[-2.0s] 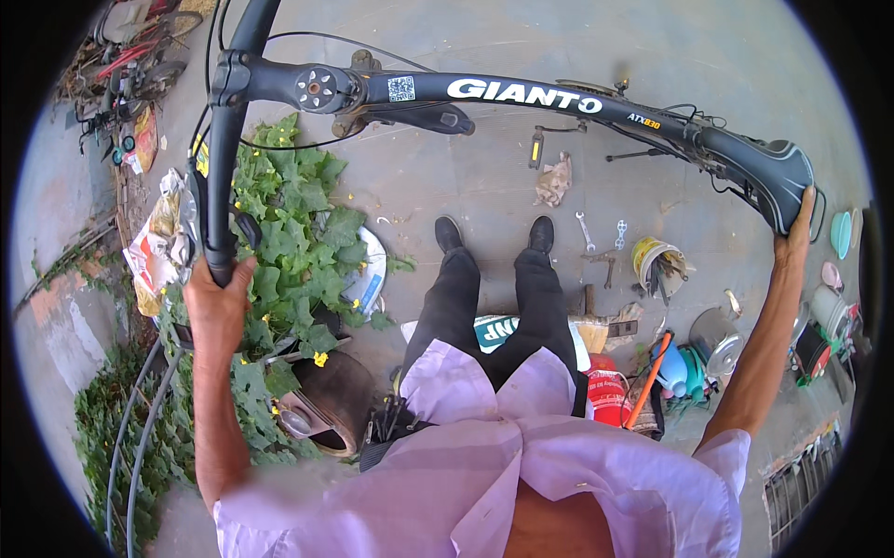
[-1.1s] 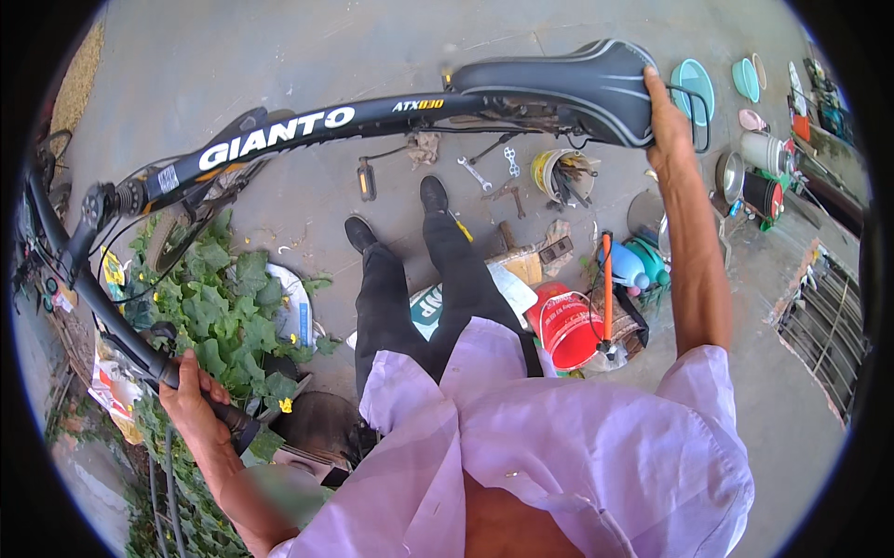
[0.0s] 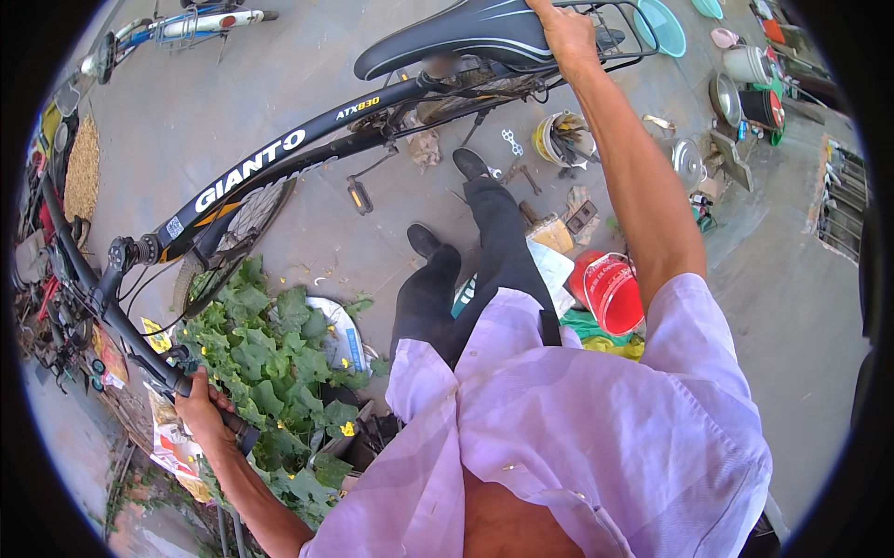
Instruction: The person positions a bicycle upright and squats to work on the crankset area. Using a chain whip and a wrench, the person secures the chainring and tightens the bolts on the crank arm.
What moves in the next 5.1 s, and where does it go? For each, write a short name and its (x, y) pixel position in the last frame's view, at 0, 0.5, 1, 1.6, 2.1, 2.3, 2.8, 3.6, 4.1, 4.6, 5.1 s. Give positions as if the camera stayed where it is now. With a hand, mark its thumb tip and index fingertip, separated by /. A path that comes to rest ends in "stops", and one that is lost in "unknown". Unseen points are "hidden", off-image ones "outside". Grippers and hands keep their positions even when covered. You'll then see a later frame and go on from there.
black Giant mountain bicycle: (314, 146) (329, 144) (328, 135) (331, 119) (364, 68) (380, 82) (370, 86) (321, 113) (320, 111) (340, 98) (353, 100)
left hand: (196, 367)/(196, 380) (195, 369)/(197, 381) (199, 370)/(200, 381) (221, 371)/(222, 381) (245, 371)/(214, 375) (268, 248)/(236, 243) (257, 144)/(251, 172) (232, 136)/(224, 163) (233, 135)/(224, 161) (227, 141)/(218, 167) (227, 140)/(213, 168)
right hand: outside/(541, 20) outside/(543, 20) outside/(540, 16) (545, 4)/(538, 23) outside/(557, 19) (564, 22)/(566, 49) outside/(561, 26) outside outside outside outside

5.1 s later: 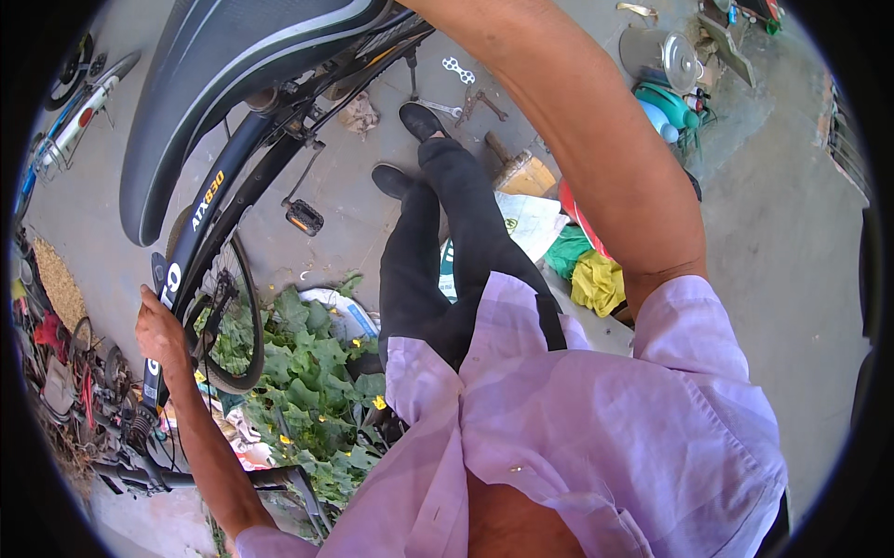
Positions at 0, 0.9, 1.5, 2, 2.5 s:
black Giant mountain bicycle: (212, 230) (205, 226) (229, 181) (203, 176) (176, 173)
left hand: (145, 285)/(153, 301) (148, 309)/(153, 324) (128, 312)/(127, 322) (122, 347)/(106, 336) (116, 357)/(93, 340)
right hand: outside (466, 35)/(465, 54) (518, 160)/(534, 155) (517, 152)/(525, 159) (514, 153)/(522, 157)

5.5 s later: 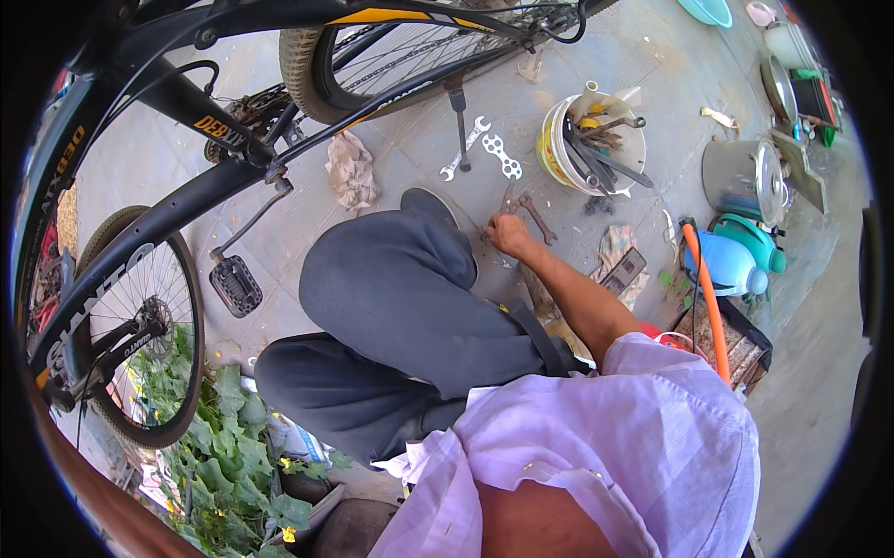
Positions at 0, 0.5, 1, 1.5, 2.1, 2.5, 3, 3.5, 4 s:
black Giant mountain bicycle: hidden hidden hidden (191, 155) (168, 173) (176, 150) (181, 147) (166, 148) (181, 138)
right hand: (485, 229)/(491, 228) (486, 199)/(491, 201) (498, 229)/(503, 230) (519, 237)/(524, 237) (528, 257)/(531, 256) (531, 258)/(534, 254) (566, 262)/(568, 260) (596, 208)/(594, 202) (554, 275)/(557, 273)

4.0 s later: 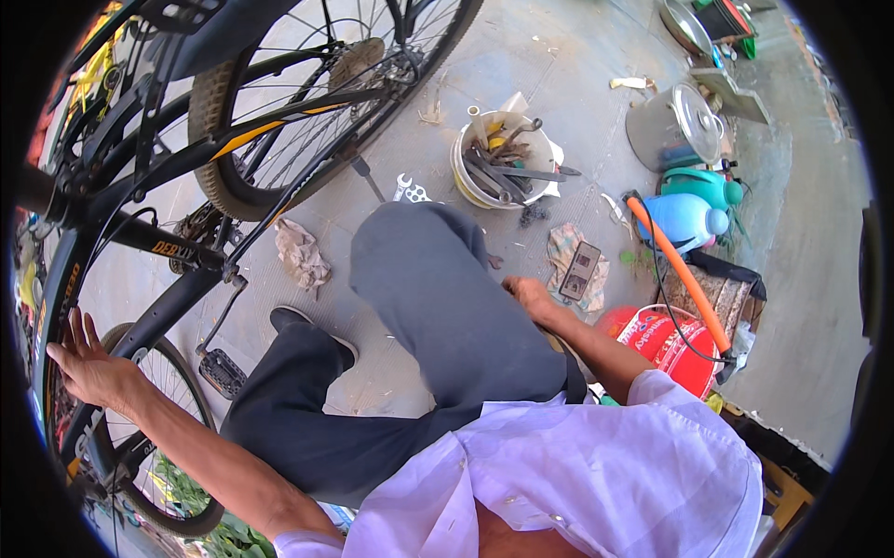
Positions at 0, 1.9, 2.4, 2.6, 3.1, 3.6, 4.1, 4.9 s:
black Giant mountain bicycle: (147, 258) (149, 348) (149, 263) stops
flat silver multi-hole wrench: (418, 194) (418, 194) (418, 194) (418, 194) (419, 198) (423, 205) (425, 189) (433, 131)
left hand: (54, 344)/(63, 323) (72, 350)/(61, 316) (117, 309)/(114, 305) (121, 288)/(114, 274) (103, 304)/(93, 267) (104, 307)/(100, 270) (102, 307)/(99, 271) (124, 283)/(122, 268)
right hand: (502, 293)/(507, 290) (421, 167)/(431, 166) (434, 218)/(441, 213) (435, 227)/(438, 221) (427, 205)/(427, 202) (428, 218)/(434, 212) (429, 214)/(436, 208) (438, 142)/(435, 141)

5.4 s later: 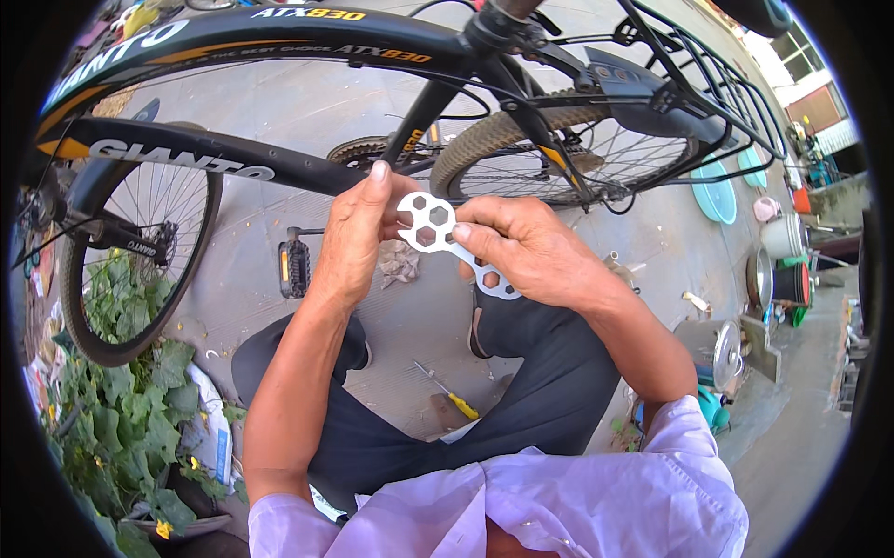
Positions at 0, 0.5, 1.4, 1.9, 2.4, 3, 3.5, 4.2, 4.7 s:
flat silver multi-hole wrench: (458, 244) (373, 201) (362, 193) (368, 203) (358, 204) (400, 169) (375, 226) (361, 206) (370, 198)
left hand: (376, 162)/(419, 197) (323, 155)/(333, 177) (306, 163)/(321, 191) (311, 167)/(328, 192) (300, 179)/(324, 198) (275, 169)/(294, 182) (384, 224)/(402, 245) (365, 209)/(377, 221) (378, 208)/(385, 215)
right hand: (457, 228)/(449, 242) (413, 200)/(404, 206) (421, 185)/(406, 164) (405, 230)/(398, 186) (389, 231)/(387, 179) (413, 175)/(419, 187) (393, 235)/(391, 238) (408, 306)/(420, 290) (405, 315)/(417, 302)

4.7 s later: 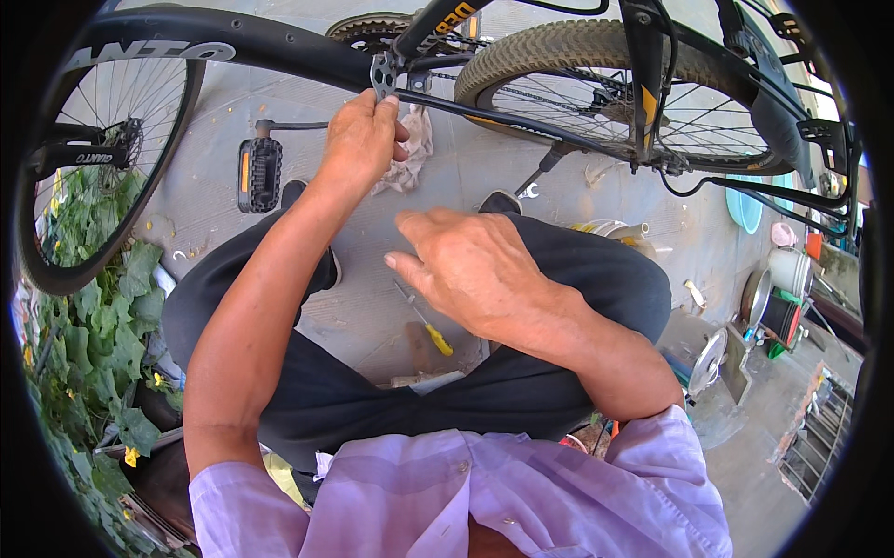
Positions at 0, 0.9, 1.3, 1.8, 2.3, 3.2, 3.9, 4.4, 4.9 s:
black Giant mountain bicycle: (384, 42) (384, 42) (384, 42) (384, 42) (384, 42) (384, 42) (354, 66) (371, 63) (364, 62)
flat silver multi-hole wrench: (383, 86) (381, 88) (385, 82) (391, 85) (395, 77) (410, 77) (421, 87) (429, 56) (424, 81)
left hand: (392, 101)/(399, 112) (388, 96)/(393, 99) (393, 92)/(394, 109) (413, 103)/(391, 112) (432, 120)/(384, 85) (422, 110)/(385, 93) (164, 27)/(180, 25) (197, 3)/(207, 14) (187, 6)/(201, 19)
right hand: (403, 260)/(423, 242) (424, 275)/(421, 257) (395, 279)/(414, 254) (416, 279)/(416, 261) (410, 256)/(429, 236) (415, 152)/(418, 157) (440, 121)/(440, 126) (450, 56)/(464, 37) (432, 111)/(441, 101)

